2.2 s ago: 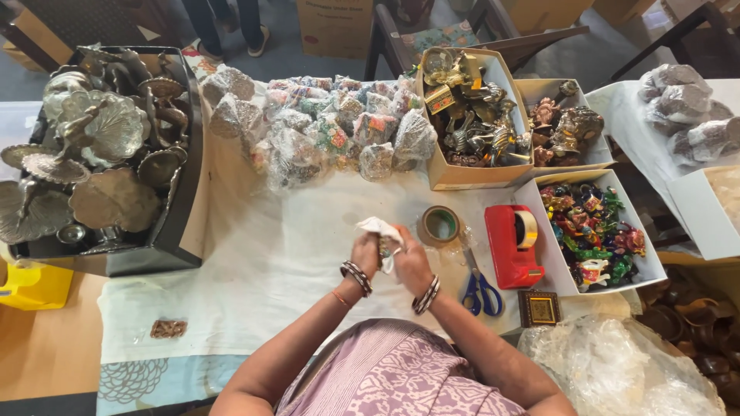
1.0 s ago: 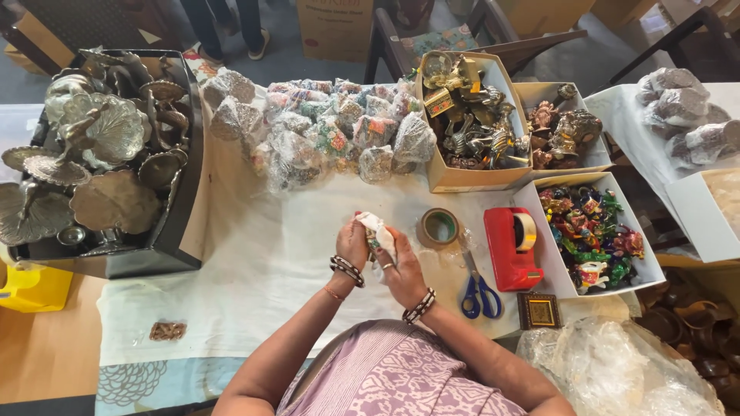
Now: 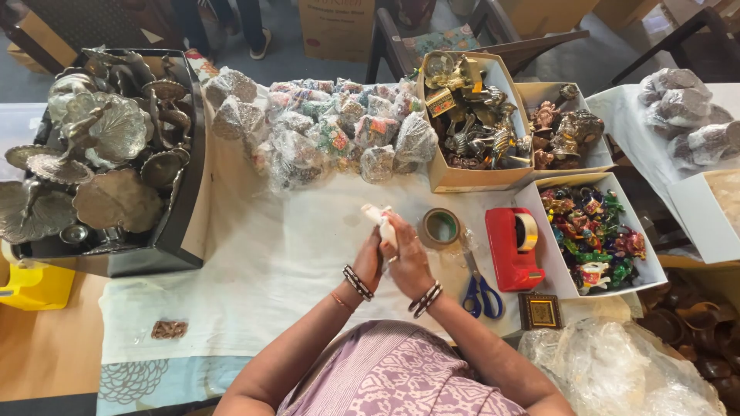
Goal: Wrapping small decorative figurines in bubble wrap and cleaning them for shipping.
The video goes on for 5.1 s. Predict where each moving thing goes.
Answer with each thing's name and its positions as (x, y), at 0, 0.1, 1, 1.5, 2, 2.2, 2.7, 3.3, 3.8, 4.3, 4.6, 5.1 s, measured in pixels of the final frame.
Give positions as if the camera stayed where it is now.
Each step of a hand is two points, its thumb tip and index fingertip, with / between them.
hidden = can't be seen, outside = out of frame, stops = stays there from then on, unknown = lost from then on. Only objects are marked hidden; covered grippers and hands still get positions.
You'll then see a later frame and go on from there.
white cleaning cloth: (382, 224) (390, 230) (410, 235) (385, 233) (370, 235) (383, 238) (406, 248) (413, 236) (398, 226) (387, 215) (379, 219) (393, 232)
gold and green elephant figurine: (391, 230) (391, 230) (391, 230) (380, 228) (369, 225) (364, 224) (393, 223) (375, 229) (400, 258) (392, 251) (387, 247) (379, 241)
left hand: (376, 226)/(391, 219) (380, 227)/(400, 232) (392, 234)/(389, 221) (383, 230)/(395, 229) (366, 225)/(379, 228) (347, 209)/(365, 209) (386, 230)/(383, 212) (376, 225)/(376, 217) (400, 237)/(410, 240) (387, 231)/(394, 228) (375, 232)/(383, 231) (365, 222)/(375, 221)
right hand: (382, 239)/(388, 215) (396, 226)/(391, 214) (405, 238)/(406, 228) (388, 242)/(388, 224) (378, 264)/(372, 232) (390, 264)/(379, 242) (403, 236)/(395, 226) (414, 235)/(418, 223) (405, 221)/(394, 218) (384, 233)/(375, 222) (375, 247)/(372, 226) (399, 244)/(394, 226)

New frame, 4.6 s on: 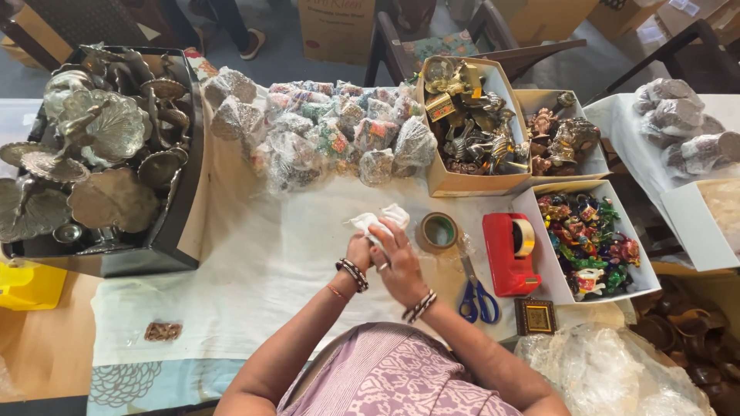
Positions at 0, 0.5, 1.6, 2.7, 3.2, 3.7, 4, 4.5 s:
white cleaning cloth: (379, 221) (393, 233) (378, 224) (377, 235) (387, 239) (395, 246) (405, 236) (381, 234)
gold and green elephant figurine: (385, 249) (378, 243) (374, 261) hidden (382, 263) (383, 263) (370, 247) (387, 271)
left hand: (374, 233)/(382, 232) (365, 223)/(374, 222) (370, 233)/(385, 239) (380, 238)/(398, 235) (384, 248)/(391, 236) (382, 239)/(392, 241) (374, 232)/(372, 235) (376, 236)/(397, 247)
right hand: (374, 249)/(372, 228) (399, 246)/(394, 228) (379, 253)/(375, 230) (384, 252)/(380, 237) (388, 248)/(391, 232) (395, 250)/(395, 237) (406, 242)/(411, 229) (388, 239)/(387, 232)

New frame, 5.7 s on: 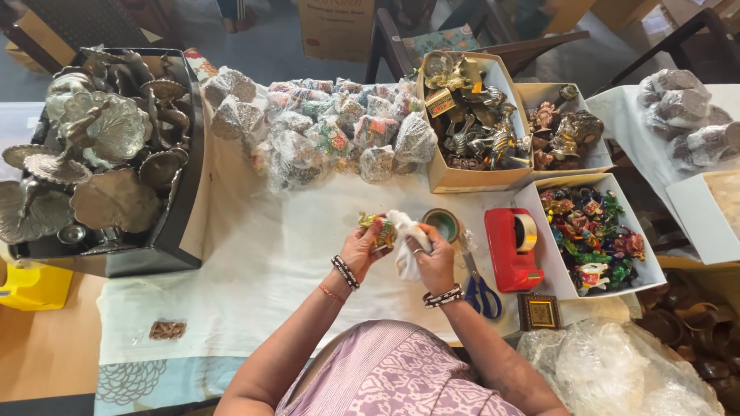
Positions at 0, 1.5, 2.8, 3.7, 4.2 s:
white cleaning cloth: (406, 242) (419, 286) (641, 273) (601, 279) (513, 258)
gold and green elephant figurine: (378, 231) (379, 250) (369, 261) (368, 259) (380, 256)
white painted elephant figurine: (593, 275) (593, 275) (593, 275) (599, 276) (493, 244)
left hand: (377, 221)/(388, 218) (376, 246)/(375, 247) (346, 258)/(350, 253) (347, 256)/(351, 252) (381, 255)/(378, 244)
right hand: (408, 237)/(412, 226) (418, 287)/(423, 284) (650, 265)/(662, 270) (590, 272)/(612, 277) (522, 243)/(518, 246)

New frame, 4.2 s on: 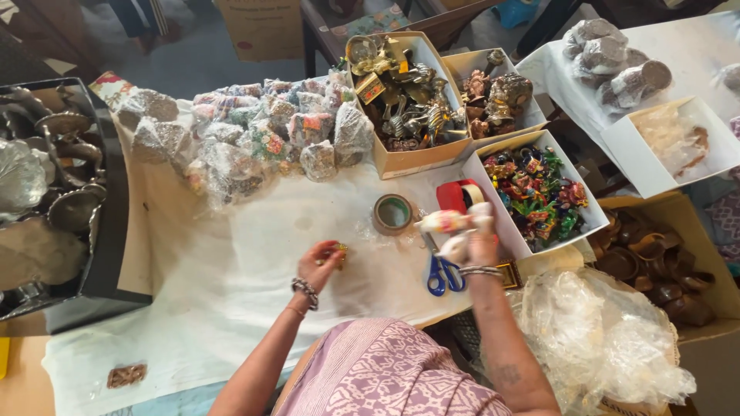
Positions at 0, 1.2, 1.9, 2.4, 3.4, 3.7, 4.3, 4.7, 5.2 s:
white cleaning cloth: (468, 231) (351, 245) (353, 235) (327, 252) (379, 224) (347, 249) (339, 246) (368, 262) (382, 277)
white painted elephant figurine: (443, 222) (353, 264) (359, 272) (321, 247) (354, 246) (348, 246) (339, 245) (333, 244) (309, 254)
left hand: (340, 253)/(335, 243) (338, 235)/(359, 239) (342, 237)/(366, 254) (299, 229)/(330, 223) (351, 242)/(358, 234) (343, 241)/(357, 238) (329, 231)/(349, 242) (320, 230)/(332, 237) (298, 244)/(300, 244)
right hand: (473, 215)/(471, 218) (343, 225)/(347, 224) (348, 223)/(351, 227) (334, 274)/(328, 248) (369, 235)/(373, 226) (341, 249)/(352, 229) (345, 250)/(344, 225) (384, 268)/(366, 252) (387, 284)/(384, 271)

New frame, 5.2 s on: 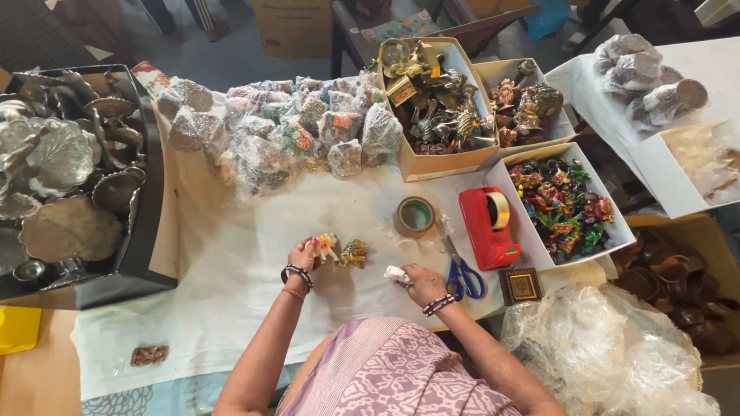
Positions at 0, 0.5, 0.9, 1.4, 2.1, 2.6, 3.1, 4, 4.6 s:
white cleaning cloth: (397, 275) (375, 246) (379, 246) (380, 252) (377, 260) (381, 266) (384, 254) (386, 258) (352, 260)
left hand: (314, 237)/(316, 237) (366, 236)/(381, 242) (368, 244)/(376, 225) (368, 242)/(380, 229) (365, 253)/(375, 243) (386, 256)/(386, 256) (382, 246)/(385, 243) (397, 261)/(396, 254) (357, 253)/(359, 251)
right hand: (402, 282)/(399, 269) (377, 257)/(380, 230) (391, 250)/(390, 238) (396, 240)/(392, 232) (394, 251)/(392, 242) (394, 248)/(392, 245) (404, 233)/(403, 223) (407, 232)/(402, 229) (489, 221)/(488, 219)

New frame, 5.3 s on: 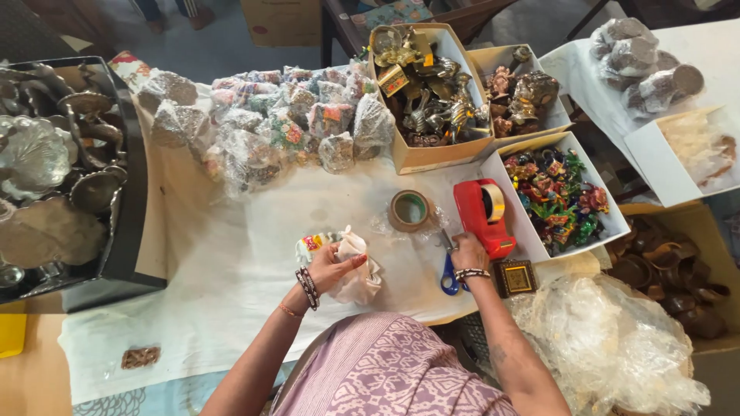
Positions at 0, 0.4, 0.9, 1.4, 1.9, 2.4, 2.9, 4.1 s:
white cleaning cloth: (353, 266) (370, 258) (378, 247) (368, 240) (379, 266) (380, 272) (394, 243) (372, 242)
left hand: (363, 257)/(363, 256) (376, 255)/(376, 259) (387, 273)/(376, 230) (368, 253)/(377, 248) (351, 266)/(346, 235) (337, 258)/(333, 237) (348, 245)/(341, 237) (341, 219)/(358, 218)
right hand: (458, 247)/(453, 237) (383, 259)/(377, 235) (389, 245)/(382, 230) (378, 268)/(376, 233) (393, 275)/(385, 260) (390, 283)/(380, 270) (394, 238)/(397, 212) (371, 256)/(373, 236)

